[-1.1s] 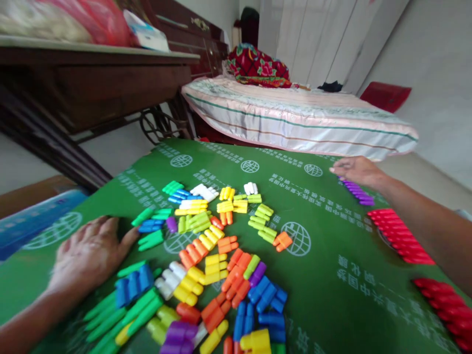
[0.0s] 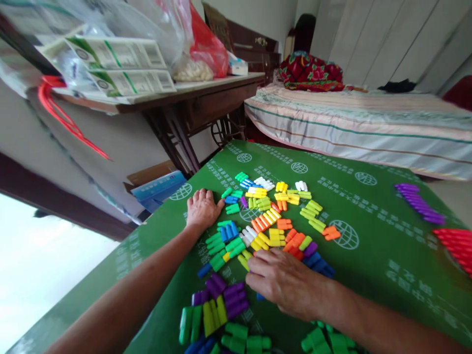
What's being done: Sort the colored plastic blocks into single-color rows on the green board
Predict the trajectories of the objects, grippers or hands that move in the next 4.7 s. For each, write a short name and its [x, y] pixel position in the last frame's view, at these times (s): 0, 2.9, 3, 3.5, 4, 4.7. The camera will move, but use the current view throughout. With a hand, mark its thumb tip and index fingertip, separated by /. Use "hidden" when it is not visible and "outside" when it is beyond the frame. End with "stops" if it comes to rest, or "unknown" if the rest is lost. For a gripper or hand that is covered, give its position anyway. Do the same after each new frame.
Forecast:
right hand: [263, 290]/[260, 291] [401, 185]/[422, 175] [400, 185]/[422, 175] [403, 183]/[427, 173] [408, 179]/[413, 177] [249, 295]/[243, 302]

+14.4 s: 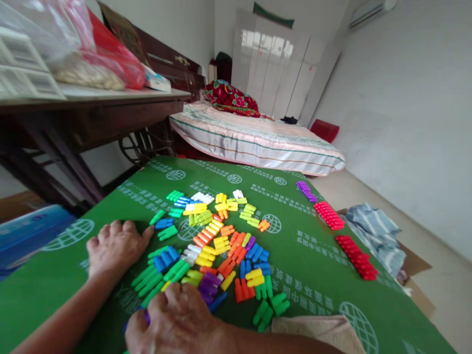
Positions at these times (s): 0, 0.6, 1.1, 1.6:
small purple block: [145, 317] [266, 256] [282, 262] [279, 259]
right hand: outside/[143, 333] [267, 262]/[262, 250] [281, 267]/[279, 255] [264, 256]/[264, 248]

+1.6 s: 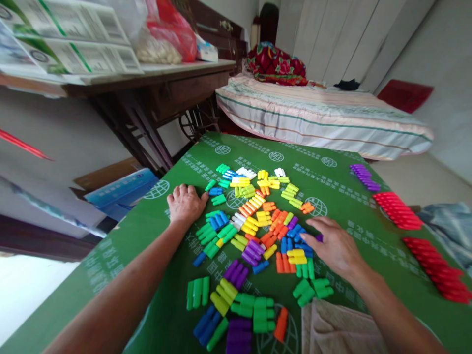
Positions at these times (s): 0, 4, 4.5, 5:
right hand: [305, 232]/[304, 225] [370, 164]/[380, 163] [368, 172]/[367, 172] [311, 234]/[304, 227]

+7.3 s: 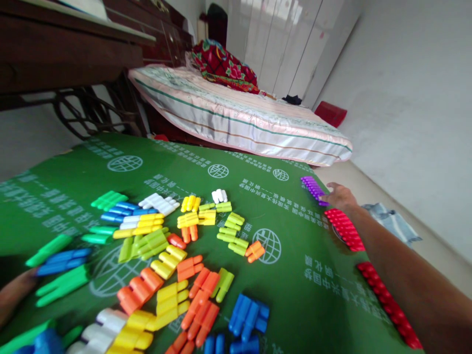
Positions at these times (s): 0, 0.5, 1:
right hand: [320, 198]/[326, 186] [327, 184]/[330, 184] [293, 269]/[287, 264]

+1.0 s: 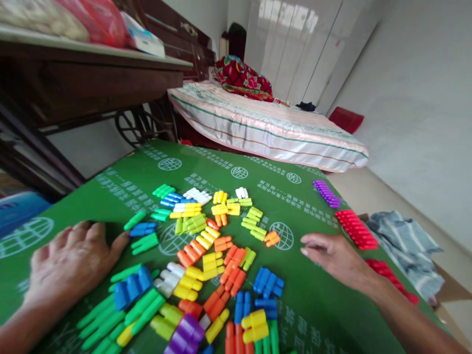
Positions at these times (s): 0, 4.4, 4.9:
wide purple block: [185, 337] [333, 197] [332, 196]
right hand: [302, 250]/[297, 247] [329, 192]/[335, 192] [334, 186]/[338, 190]

